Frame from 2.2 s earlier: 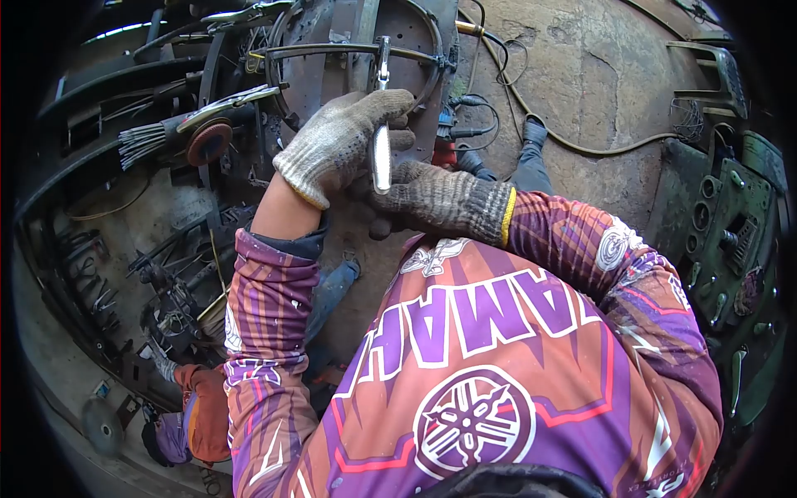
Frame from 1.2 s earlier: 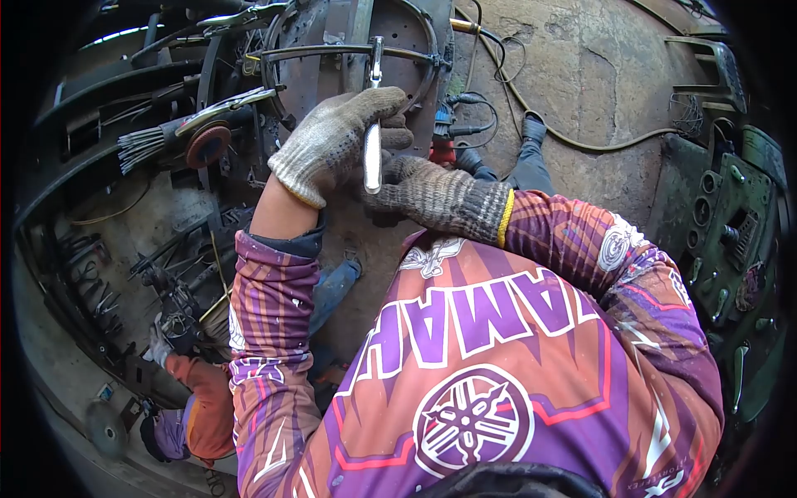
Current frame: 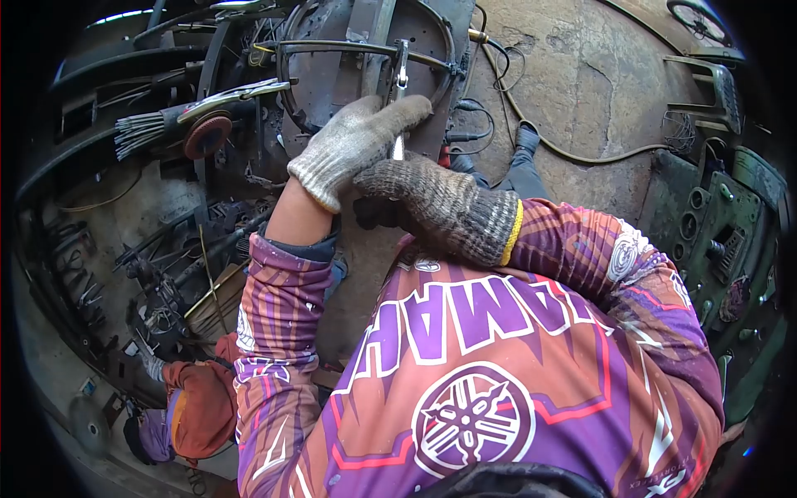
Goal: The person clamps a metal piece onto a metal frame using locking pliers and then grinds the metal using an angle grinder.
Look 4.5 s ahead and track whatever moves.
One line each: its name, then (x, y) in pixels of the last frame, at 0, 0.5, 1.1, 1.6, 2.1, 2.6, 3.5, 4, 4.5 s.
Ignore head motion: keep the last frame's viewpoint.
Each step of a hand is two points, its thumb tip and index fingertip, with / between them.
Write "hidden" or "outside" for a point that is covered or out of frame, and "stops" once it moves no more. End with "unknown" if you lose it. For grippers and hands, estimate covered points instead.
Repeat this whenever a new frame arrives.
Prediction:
chrome locking pliers: (400, 115) (398, 111) (401, 110) (402, 109) (396, 112) (392, 118) (384, 126) stops
left hand: (417, 112)/(406, 121) (369, 55)/(391, 38) (357, 53)/(385, 38) (363, 49)/(381, 37) (359, 51)/(384, 37) (359, 52)/(377, 31) (327, 49)/(344, 27) (330, 53)/(343, 25) (326, 72)/(296, 78)
right hand: (372, 206)/(347, 184) (359, 188)/(341, 187) (360, 183)/(354, 182) (361, 182)/(352, 181) (350, 182)/(354, 177) (382, 179)/(375, 172) (580, 204)/(580, 211) (603, 180)/(600, 185) (657, 167)/(655, 175)

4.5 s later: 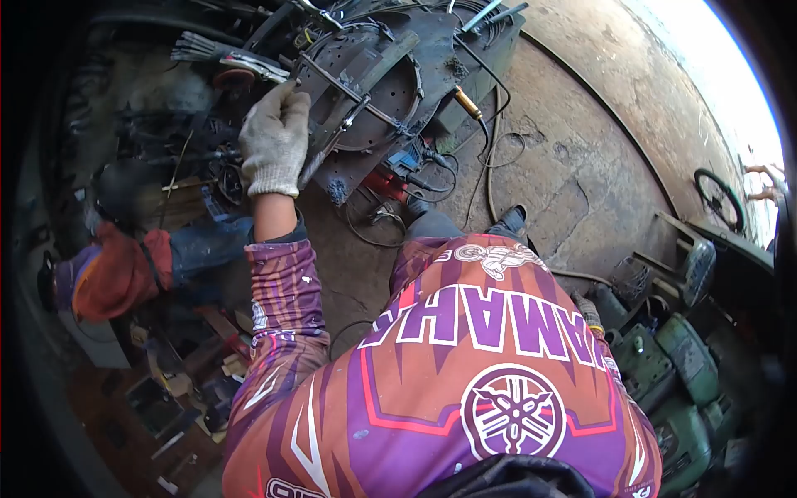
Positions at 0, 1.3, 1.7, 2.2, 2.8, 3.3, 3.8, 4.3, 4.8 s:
ball-peen hammer: hidden (497, 15) (497, 15) (497, 15) (497, 15) (476, 23) (501, 12) (365, 20) (357, 47)
left hand: (305, 97)/(291, 89) (326, 67)/(322, 99) (321, 66)/(324, 97) (319, 76)/(321, 108) (319, 74)/(317, 102) (328, 88)/(317, 91) (327, 83)/(328, 101) stops
right hand: (572, 291)/(568, 297) (535, 88)/(541, 92) (541, 46)/(549, 51) (517, 44)/(524, 50) (508, 22)/(502, 14) (491, 14)/(483, 16) (519, 11)/(522, 7) (394, 23)/(374, 28) (386, 50)/(373, 54)

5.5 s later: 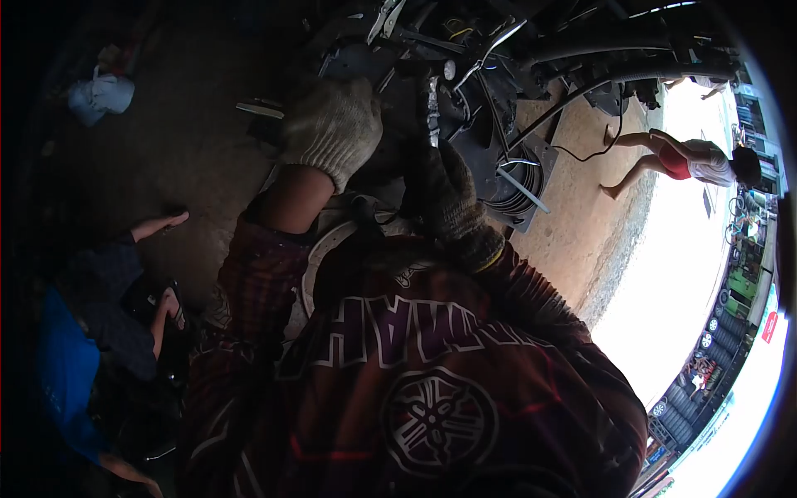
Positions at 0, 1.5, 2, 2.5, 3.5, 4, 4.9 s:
ball-peen hammer: (433, 115) (425, 116) (457, 108) (493, 133) (521, 184) stops
left hand: (374, 96)/(352, 104) (376, 97)/(355, 104) (375, 93)/(354, 101) (373, 96)/(350, 100) (369, 89)/(363, 76) (370, 88)/(354, 79) (318, 101)/(333, 76)
right hand: (428, 155)/(414, 141) (409, 152)/(397, 148) (421, 157)/(413, 142) (477, 163)/(451, 152) (532, 202)/(535, 197) (531, 201)/(532, 189) (534, 195)/(535, 194)

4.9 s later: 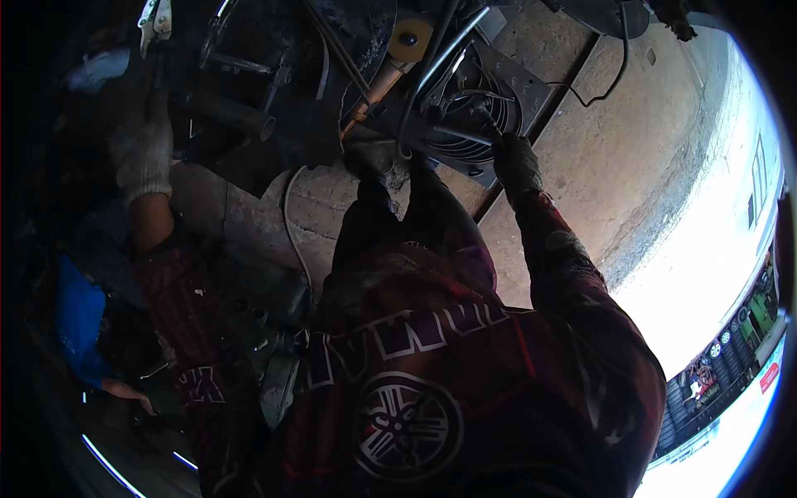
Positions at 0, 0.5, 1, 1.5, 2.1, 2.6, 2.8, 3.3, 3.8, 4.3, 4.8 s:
ball-peen hammer: (488, 121) (512, 136) (512, 136) (512, 136) (512, 136) (512, 136) (512, 136) hidden hidden hidden hidden
orange angle grinder: (387, 76) (387, 76) (378, 79) (369, 81) (347, 177) (154, 399) (104, 431) (88, 427) (87, 345) (182, 29) outside
left hand: (147, 112)/(157, 81) (161, 91)/(155, 81) (157, 91)/(153, 83) (157, 91)/(151, 81) (245, 244)/(227, 220) (325, 259)/(283, 163) (294, 162)/(261, 121) (216, 244)/(225, 107) (252, 168)/(245, 55) (244, 5)/outside (231, 1)/outside
right hand: (497, 144)/(503, 142) (403, 140)/(408, 117) (350, 102)/(370, 95) (350, 112)/(379, 100) (358, 164)/(378, 135) (295, 211)/(332, 123) (271, 302)/(223, 234) (364, 283)/(336, 209) (387, 251)/(377, 188) (393, 124)/(391, 9) (400, 104)/outside

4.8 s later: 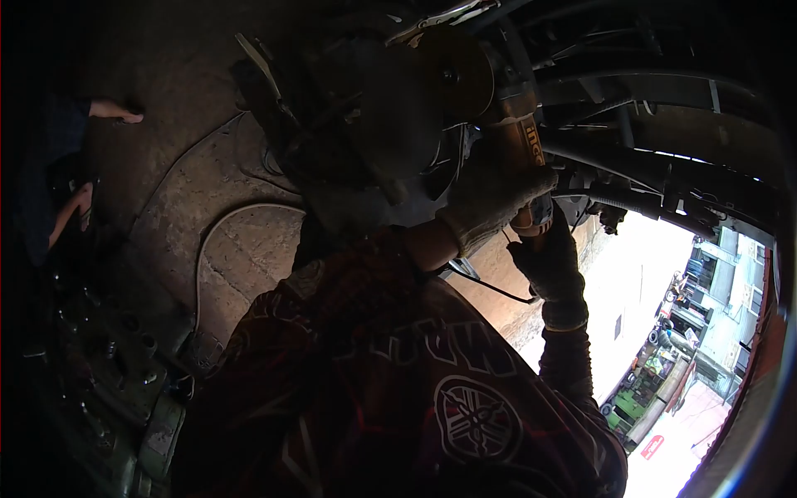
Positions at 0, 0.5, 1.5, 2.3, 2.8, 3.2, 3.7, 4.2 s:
left hand: (552, 186)/(534, 149) (554, 174)/(543, 156) (541, 165)/(531, 152) (544, 164)/(532, 151) (542, 167)/(532, 153) (562, 173)/(550, 150) (542, 166)/(534, 150) (541, 169)/(530, 153)

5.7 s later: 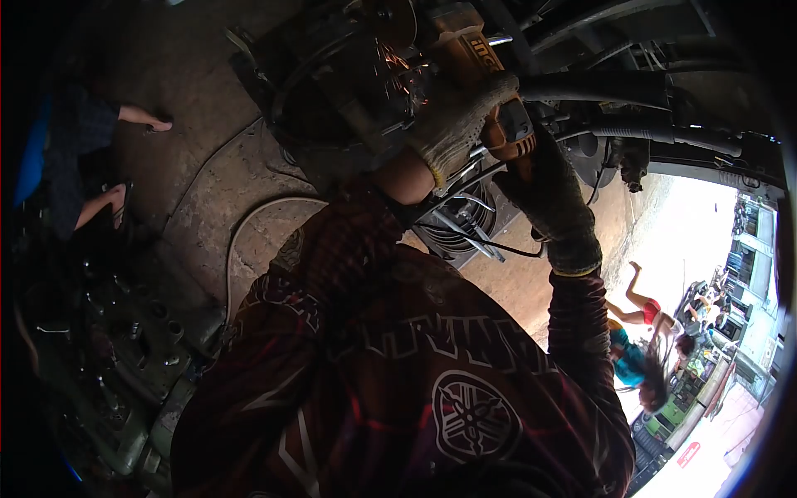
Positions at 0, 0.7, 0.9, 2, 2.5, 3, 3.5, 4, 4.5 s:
orange angle grinder: (474, 65) (482, 103) (483, 118) (488, 112) (492, 113) (510, 175) (564, 227) (528, 109) (498, 75)
left hand: (512, 85)/(503, 76) (517, 130)/(506, 111) (518, 153)/(507, 137) (520, 146)/(511, 139) (521, 142)/(506, 119) (536, 196)/(529, 173) (541, 190)/(529, 160) (564, 143)/(545, 111) (538, 91)/(524, 73)
right hand: (503, 175)/(523, 117) (483, 213)/(515, 157) (480, 229)/(509, 173) (472, 211)/(499, 163) (467, 213)/(497, 164) (499, 254)/(515, 197) (594, 316)/(544, 258) (530, 221)/(548, 163) (511, 175)/(522, 127)

